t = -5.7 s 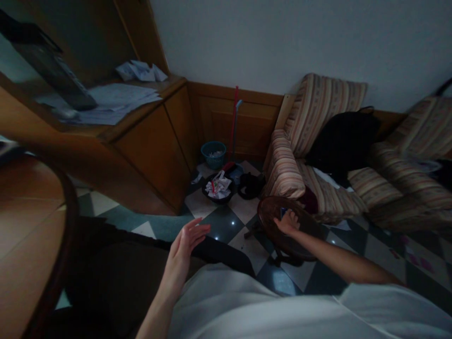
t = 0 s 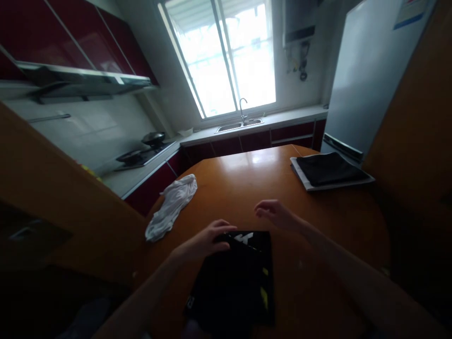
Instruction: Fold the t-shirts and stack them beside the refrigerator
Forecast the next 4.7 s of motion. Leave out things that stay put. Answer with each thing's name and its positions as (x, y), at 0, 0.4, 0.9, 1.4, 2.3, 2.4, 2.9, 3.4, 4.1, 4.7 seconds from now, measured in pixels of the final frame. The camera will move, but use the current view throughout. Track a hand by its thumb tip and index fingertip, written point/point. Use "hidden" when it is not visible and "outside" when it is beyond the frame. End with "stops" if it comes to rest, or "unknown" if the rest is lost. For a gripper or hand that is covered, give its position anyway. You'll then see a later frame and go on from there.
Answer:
black t-shirt with yellow and white print: (234, 278) (227, 277) (166, 128) (156, 201) (171, 193) (174, 201) (169, 205) stops
black t-shirt with small logo: (329, 169) (329, 169) (329, 169) (329, 169) (329, 169) (329, 169) (298, 181) (247, 234) (195, 167) (179, 198)
left hand: (224, 243)/(233, 227) (210, 222)/(213, 225) (140, 111)/(146, 113) (122, 112)/(129, 117) (141, 207)/(141, 201) (151, 225)/(151, 219) (204, 215)/(209, 208) (240, 238)/(239, 220) (157, 123)/(169, 131) (167, 203)/(159, 201)
right hand: (258, 214)/(255, 216) (272, 198)/(271, 200) (273, 200)/(272, 202) (273, 200)/(271, 202) (296, 184)/(293, 180) (308, 180)/(308, 174) (273, 199)/(272, 202) (273, 195)/(271, 195) (282, 193)/(278, 192) (297, 185)/(294, 182)

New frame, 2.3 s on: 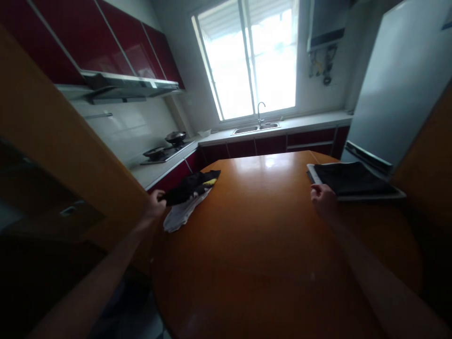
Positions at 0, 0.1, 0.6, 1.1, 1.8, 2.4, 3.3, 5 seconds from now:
black t-shirt with yellow and white print: (191, 187) (192, 196) (172, 217) stops
black t-shirt with small logo: (353, 179) (353, 179) (317, 188) (259, 236) (214, 166) (209, 186) stops
white t-shirt: (315, 176) (315, 176) (315, 176) (315, 176) (315, 176) (315, 176) (296, 226) hidden
left hand: (165, 197)/(166, 192) (171, 215)/(172, 209) (219, 211)/(224, 206) (251, 239)/(252, 222) (186, 124)/(195, 131) (187, 196)/(181, 194) (224, 203)/(227, 200) unknown
right hand: (314, 191)/(311, 188) (327, 188)/(327, 183) (289, 205)/(287, 207) (289, 200)/(286, 200) (298, 199)/(294, 198) (315, 192)/(311, 190) (266, 228)/(267, 232) (309, 196)/(306, 194)

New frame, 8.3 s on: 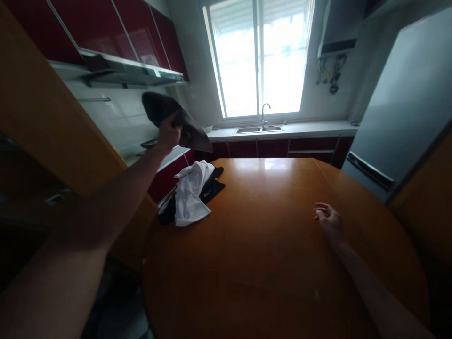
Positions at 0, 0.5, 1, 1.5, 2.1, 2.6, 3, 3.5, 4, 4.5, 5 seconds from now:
gray t-shirt with lettering: hidden (190, 190) (190, 190) (190, 190) (190, 190) (190, 190) (190, 190) (190, 190) (190, 188) (192, 190) (235, 192)
right hand: (317, 211)/(316, 205) (297, 216)/(294, 214) (270, 219)/(274, 207) (270, 220)/(272, 208) unknown

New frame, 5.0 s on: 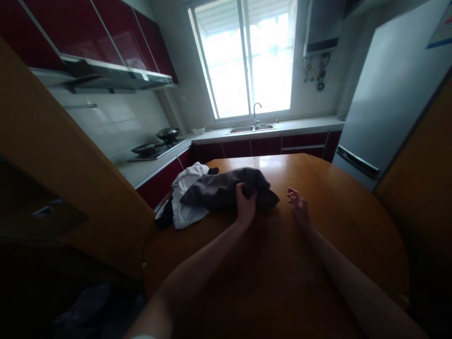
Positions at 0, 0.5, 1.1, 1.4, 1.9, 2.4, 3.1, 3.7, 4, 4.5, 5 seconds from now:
gray t-shirt with lettering: (230, 189) (243, 205) (245, 216) (236, 222) (237, 242) (242, 238) (249, 240) (269, 233) (270, 224) (268, 215) (270, 214)
left hand: (252, 191)/(246, 185) (228, 197)/(230, 195) (210, 207)/(216, 205) (192, 237)/(195, 236) (195, 231)/(197, 231) (202, 198)/(203, 198) (218, 194)/(221, 185) (232, 180)/(233, 176) (229, 177)/(229, 172) (228, 179)/(228, 175) (241, 179)/(237, 174)
right hand: (292, 193)/(287, 189) (278, 206)/(275, 200) (266, 262)/(259, 242) (290, 246)/(277, 240) (295, 244)/(289, 240) unknown

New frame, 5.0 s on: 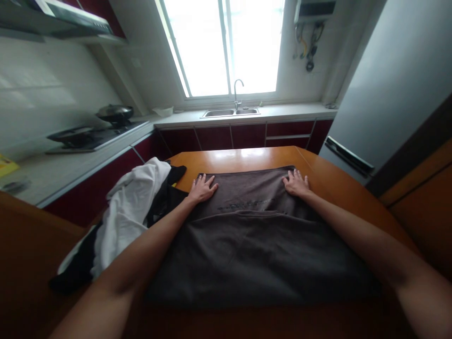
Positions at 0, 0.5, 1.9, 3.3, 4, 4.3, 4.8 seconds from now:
gray t-shirt with lettering: (258, 232) (262, 209) (270, 244) (273, 271) (273, 279) stops
left hand: (218, 184)/(214, 176) (227, 170)/(223, 164) (166, 300)/(184, 292) (189, 282)/(195, 264) outside/(224, 320) outside outside/(248, 315)
right hand: (283, 177)/(290, 172) (288, 167)/(294, 161) (416, 313)/(411, 317) outside/(446, 271) outside/(320, 312) outside/(296, 335) outside/(309, 312)

